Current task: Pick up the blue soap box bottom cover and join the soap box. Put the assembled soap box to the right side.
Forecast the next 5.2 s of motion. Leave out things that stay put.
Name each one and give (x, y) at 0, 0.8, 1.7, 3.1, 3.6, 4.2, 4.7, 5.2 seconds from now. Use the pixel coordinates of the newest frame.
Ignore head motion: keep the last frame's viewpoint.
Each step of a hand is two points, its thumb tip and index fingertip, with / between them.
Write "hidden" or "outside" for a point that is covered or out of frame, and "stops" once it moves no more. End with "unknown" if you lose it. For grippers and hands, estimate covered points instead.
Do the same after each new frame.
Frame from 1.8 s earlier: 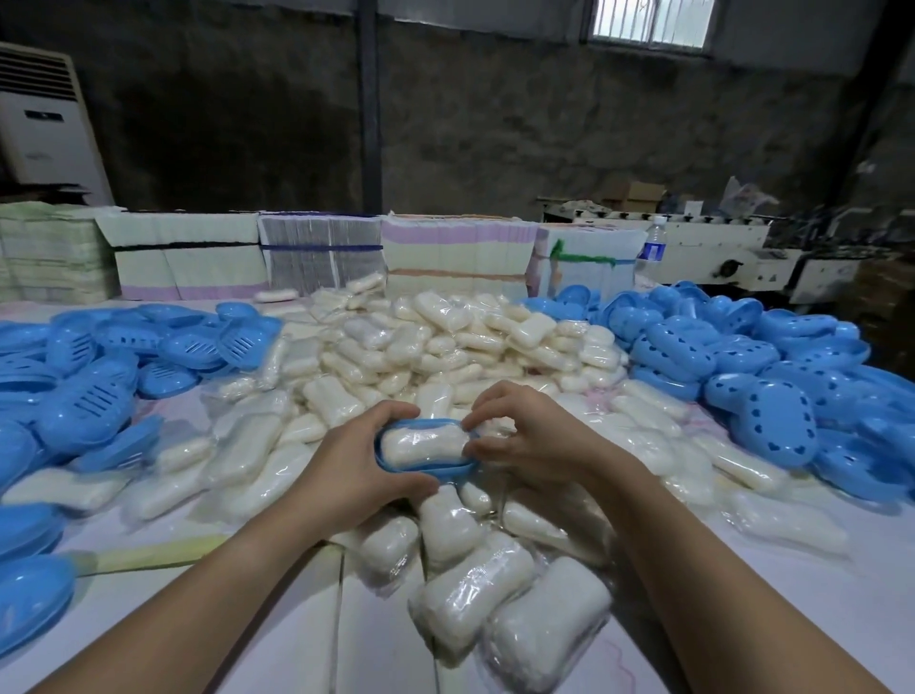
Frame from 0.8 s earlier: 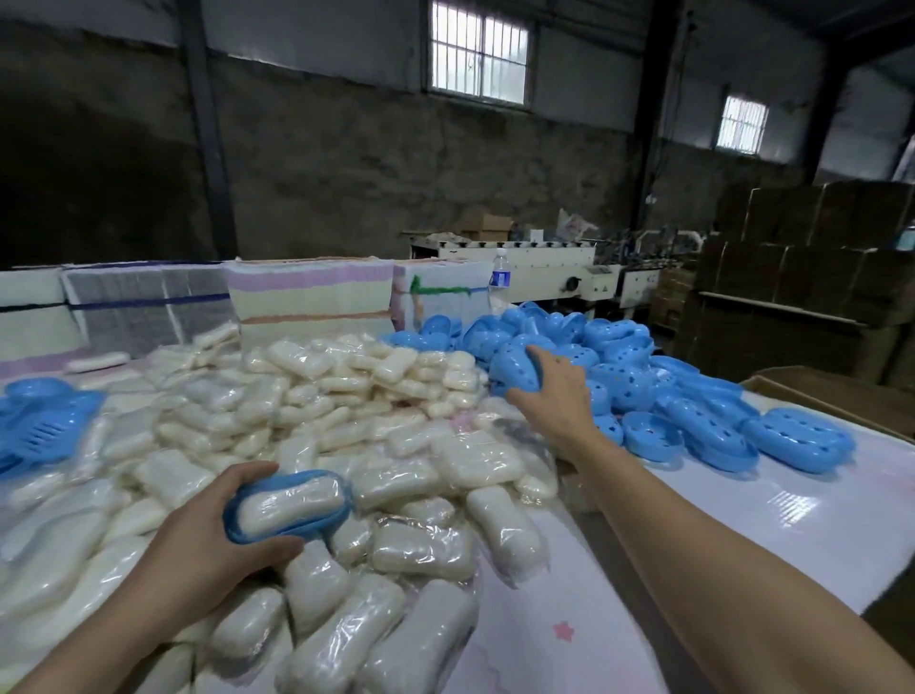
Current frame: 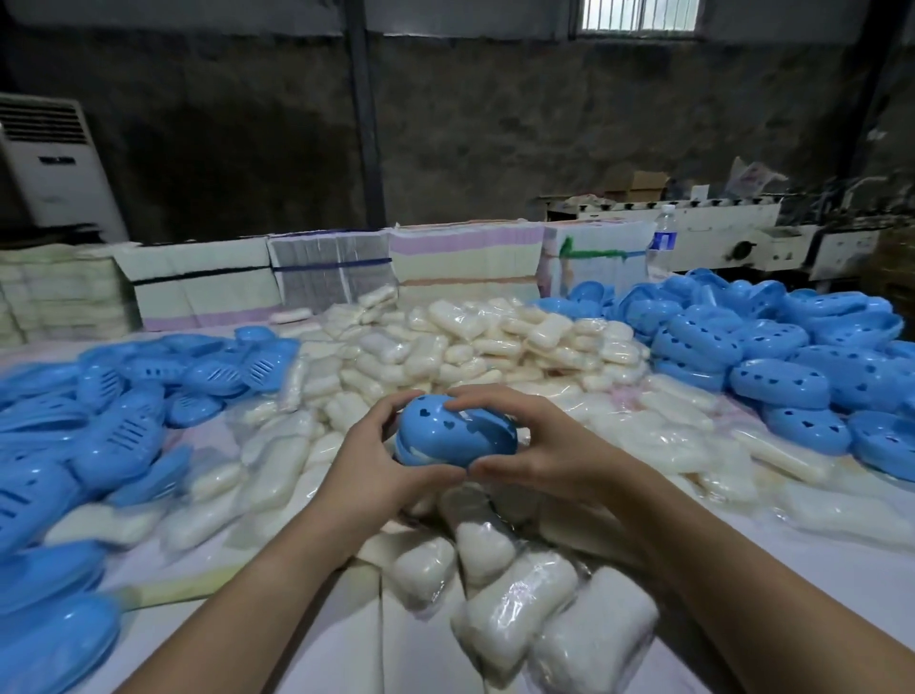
blue slotted soap box lid: (446, 452) (463, 432) (470, 430) hidden hidden outside stops
blue perforated soap box cover: (456, 429) (465, 415) (468, 411) hidden hidden outside stops
left hand: (465, 482)/(432, 396) (463, 455)/(449, 396) (456, 455)/(448, 401) unknown
right hand: (471, 464)/(446, 401) (479, 453)/(459, 391) (480, 446)/(470, 397) unknown

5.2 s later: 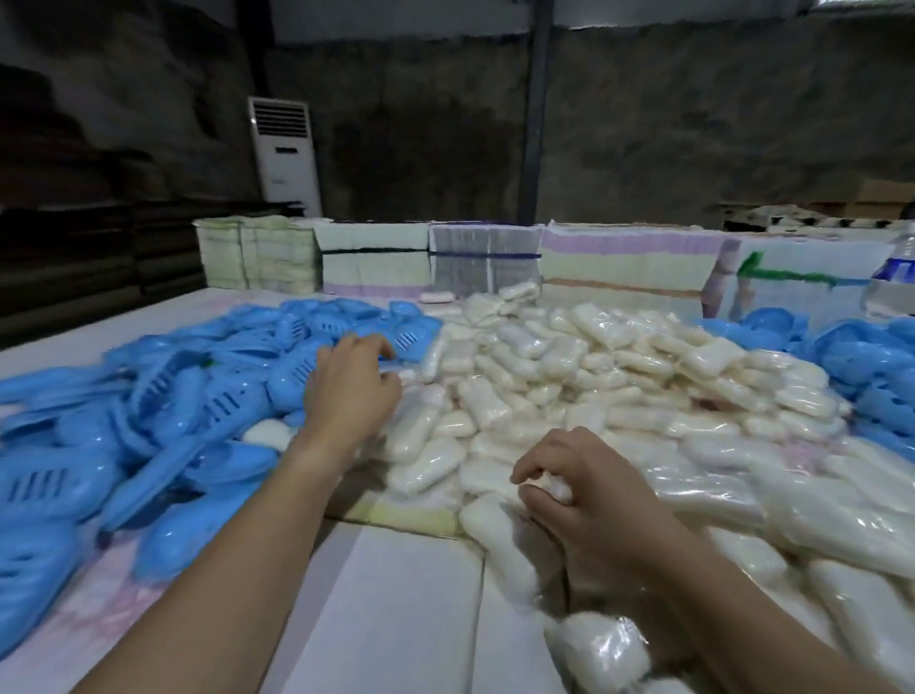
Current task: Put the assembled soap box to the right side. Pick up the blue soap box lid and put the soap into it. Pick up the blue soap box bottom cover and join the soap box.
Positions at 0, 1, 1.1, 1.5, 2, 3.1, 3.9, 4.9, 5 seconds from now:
blue slotted soap box lid: hidden (581, 470) (580, 476) (597, 486) (637, 514) (633, 515) (636, 520) hidden hidden
wrapped white soap bar: (836, 518) hidden hidden hidden (807, 511) (634, 493) (636, 503) hidden hidden
left hand: (383, 375)/(390, 359) (550, 497)/(551, 487) (561, 507)/(556, 496) (586, 528)/(597, 508) (613, 544)/(632, 532) (622, 541)/(622, 459) (617, 552)/(616, 465) unknown
right hand: (517, 485)/(507, 483) (675, 412)/(660, 393) (685, 432)/(673, 411) (714, 479)/(689, 434) (838, 552)/(791, 471) (661, 494)/(644, 450) (698, 523)/(672, 486) outside unknown

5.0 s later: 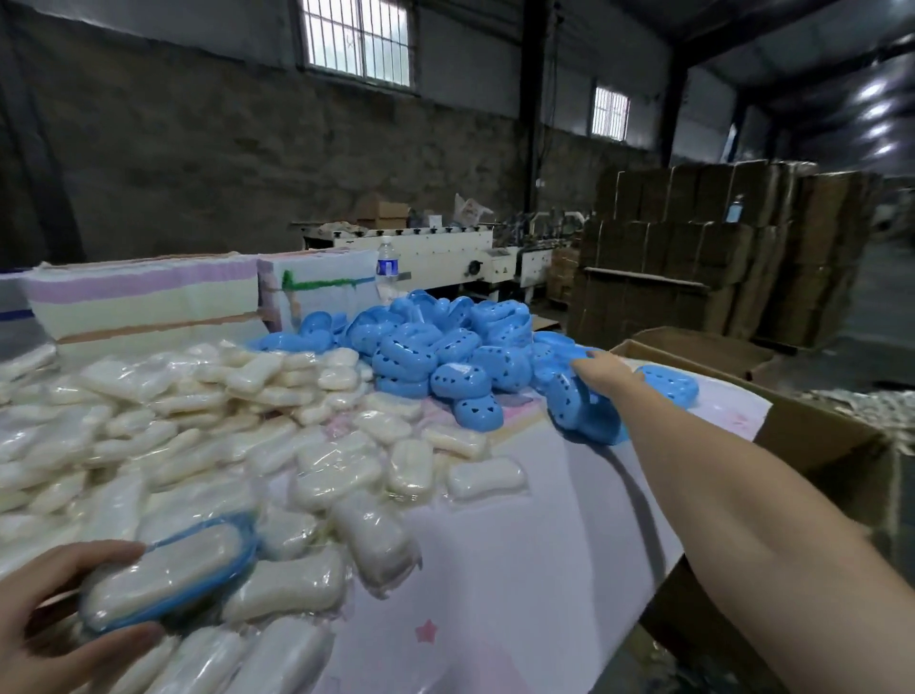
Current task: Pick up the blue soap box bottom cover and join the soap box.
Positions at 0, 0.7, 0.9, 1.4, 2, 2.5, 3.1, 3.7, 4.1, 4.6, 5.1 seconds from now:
blue slotted soap box lid: hidden hidden hidden hidden (180, 580) (149, 595) (138, 605) (139, 535) (125, 538) (136, 547) (141, 554)
wrapped white soap bar: hidden hidden hidden hidden (172, 570) (130, 582) hidden hidden hidden hidden hidden
blue perforated soap box cover: hidden hidden hidden hidden (404, 330) (171, 520) (159, 562) (152, 506) (135, 507) (146, 515) (143, 513)

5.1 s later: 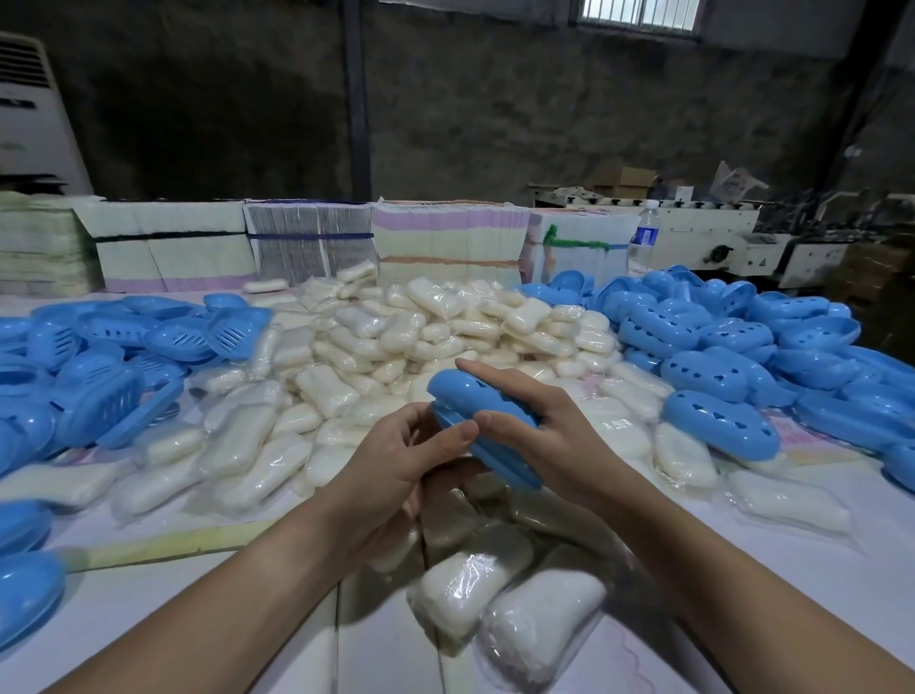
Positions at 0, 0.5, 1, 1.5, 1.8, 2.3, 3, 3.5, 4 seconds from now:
blue slotted soap box lid: (479, 441) (469, 433) (464, 413) (456, 428) (459, 434) (457, 429) (441, 430) (438, 429) (448, 430)
blue perforated soap box cover: (485, 408) (475, 408) (468, 388) (457, 401) (459, 409) (457, 405) (440, 403) (437, 406) (447, 406)
left hand: (470, 423)/(480, 418) (458, 401)/(474, 402) (438, 384)/(460, 372) (445, 446)/(428, 383) (464, 459)/(454, 393) (456, 441)/(452, 392) (440, 426)/(443, 384) (446, 431)/(444, 388) (466, 452)/(453, 389)
right hand: (471, 416)/(456, 363) (469, 418)/(456, 364) (480, 443)/(483, 357) (474, 446)/(473, 374) (475, 442)/(466, 378) (470, 443)/(469, 382) (483, 436)/(470, 375) (477, 433)/(461, 379) (482, 414)/(467, 376)

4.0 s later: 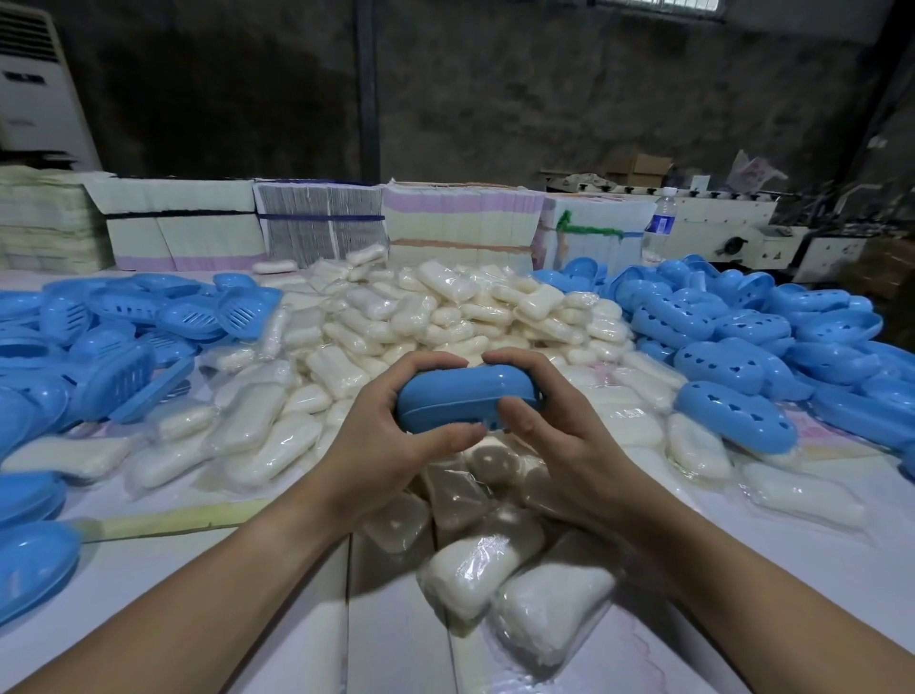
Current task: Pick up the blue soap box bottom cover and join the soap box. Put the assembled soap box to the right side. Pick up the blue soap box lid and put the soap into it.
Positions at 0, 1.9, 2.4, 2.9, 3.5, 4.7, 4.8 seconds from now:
blue slotted soap box lid: (467, 411) outside outside outside hidden hidden hidden
blue perforated soap box cover: (467, 386) outside outside outside hidden hidden hidden
blue slotted soap box lid: hidden hidden hidden hidden hidden (290, 325) (358, 345)
right hand: (498, 398)/(482, 359) (903, 485)/outside outside (802, 370)/(788, 370) (449, 384)/(444, 398) (428, 414)/(411, 413) (448, 390)/(431, 386)

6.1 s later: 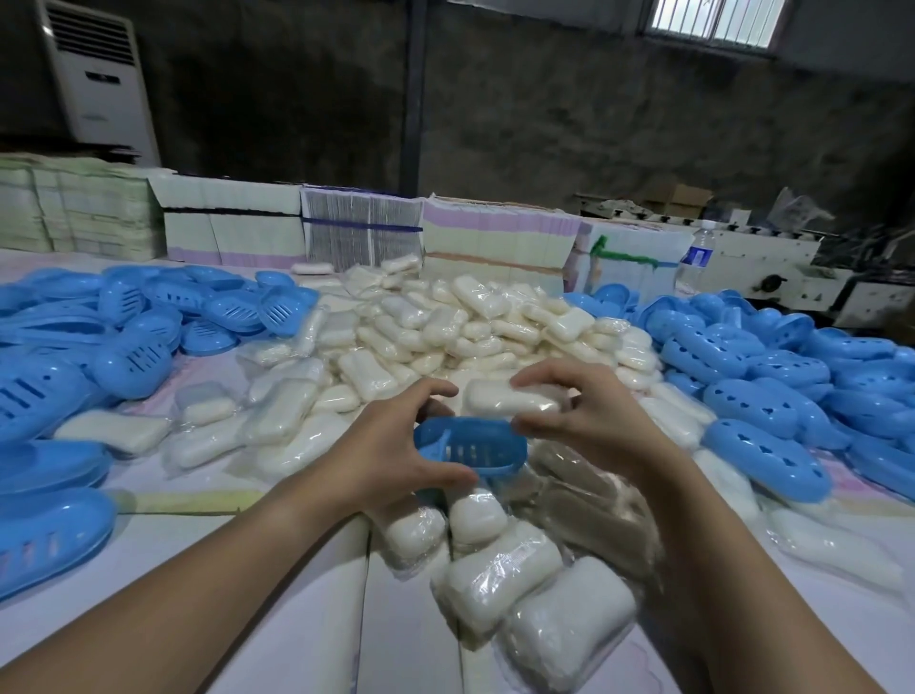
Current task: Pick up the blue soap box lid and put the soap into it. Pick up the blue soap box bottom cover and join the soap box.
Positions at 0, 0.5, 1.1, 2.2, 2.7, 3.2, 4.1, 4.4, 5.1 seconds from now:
blue slotted soap box lid: (470, 446) (468, 455) (467, 452) (465, 452) (462, 439) (466, 441) (469, 421) (469, 424) (465, 416)
wrapped white soap bar: (512, 401) (469, 440) (464, 441) (455, 437) hidden hidden hidden hidden hidden
blue perforated soap box cover: (766, 459) (766, 459) (766, 459) (499, 394) (478, 420) (478, 421) (486, 405) (486, 408) (487, 398)
left hand: (475, 481)/(463, 394) (473, 479)/(462, 402) (471, 480)/(465, 408) (443, 484)/(453, 394) (467, 465)/(461, 377) (464, 463)/(465, 385) (465, 414)/(477, 384) (465, 422)/(479, 388) (460, 410)/(479, 380)
right hand: (512, 423)/(510, 386) (509, 445)/(499, 420) (564, 397)/(559, 372) (480, 428)/(477, 363) (464, 441)/(455, 381) (467, 435)/(453, 385) (474, 394)/(465, 361) (477, 397)/(467, 361) (480, 383)/(467, 354)

